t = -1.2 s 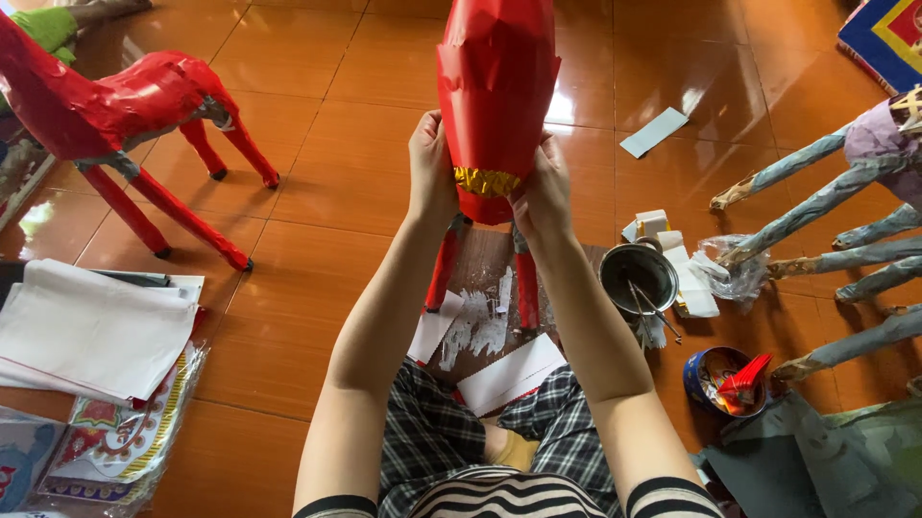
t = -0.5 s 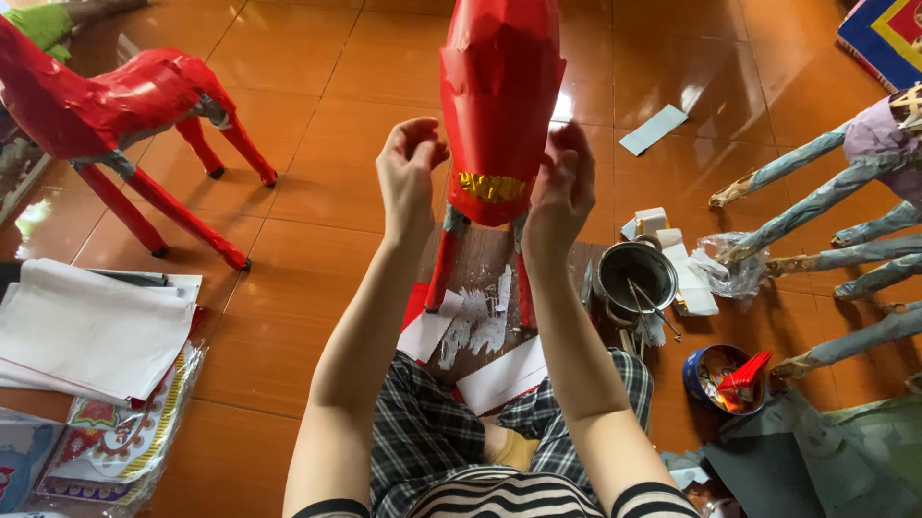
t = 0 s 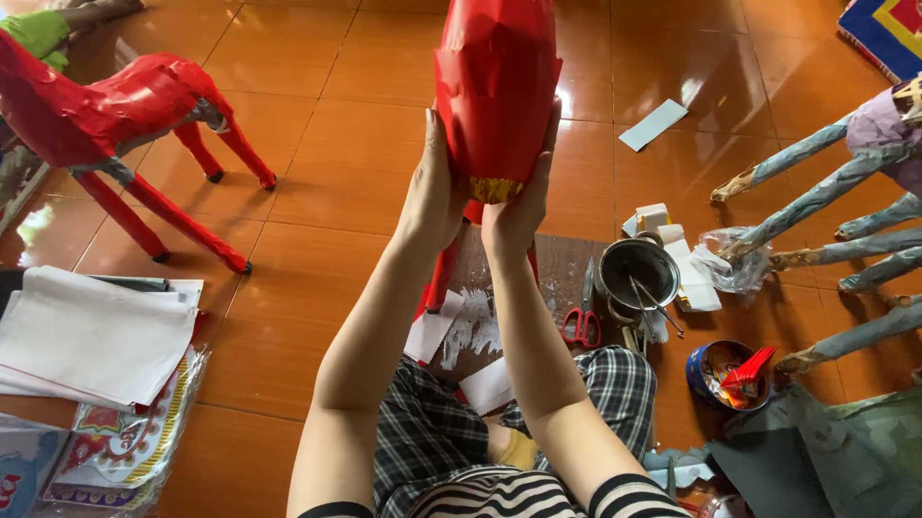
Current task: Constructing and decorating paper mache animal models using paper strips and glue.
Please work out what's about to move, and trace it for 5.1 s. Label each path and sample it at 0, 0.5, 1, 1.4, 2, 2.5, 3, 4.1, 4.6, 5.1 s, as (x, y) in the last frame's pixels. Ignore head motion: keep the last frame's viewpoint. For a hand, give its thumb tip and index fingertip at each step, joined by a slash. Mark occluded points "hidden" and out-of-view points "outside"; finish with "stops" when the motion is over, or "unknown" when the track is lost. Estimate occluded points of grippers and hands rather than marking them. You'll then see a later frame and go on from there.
red paper mache horse with gold trim: (496, 108) (494, 110) (485, 114) (480, 118) (477, 111) (472, 110) (477, 111) (512, 99) stops
left hand: (424, 118)/(469, 113) (398, 113)/(460, 98) (401, 99)/(456, 82) (393, 91)/(460, 90) (419, 196)/(428, 190) (491, 203)/(496, 187) (491, 215)/(491, 185) (447, 120)/(494, 126) (460, 130)/(504, 131) (463, 129)/(502, 128)
right hand: (555, 155)/(554, 101) (531, 168)/(529, 125) (545, 146)/(531, 108) (533, 147)/(521, 107) (528, 142)/(526, 103) (524, 150)/(522, 109) (532, 149)/(530, 109) (473, 219)/(478, 189) (492, 208)/(486, 191) (479, 223)/(474, 192)

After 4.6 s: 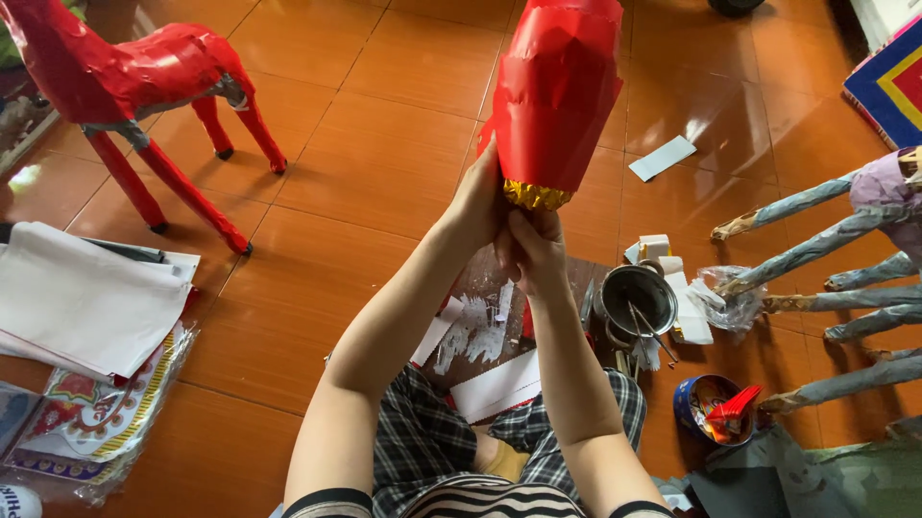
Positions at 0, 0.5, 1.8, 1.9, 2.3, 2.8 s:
red paper mache horse with gold trim: (552, 112) (547, 113) (540, 111) (544, 112) (537, 111) (532, 114)
left hand: (494, 134)/(534, 139) (497, 133)/(534, 137) (518, 186)/(525, 172) (519, 187)/(528, 175) (523, 182)/(542, 168) (515, 190)/(527, 177)
right hand: (518, 213)/(513, 195) (504, 226)/(502, 195) (537, 201)/(594, 156) (543, 201)/(600, 156) (572, 217)/(610, 179) (554, 222)/(577, 186)

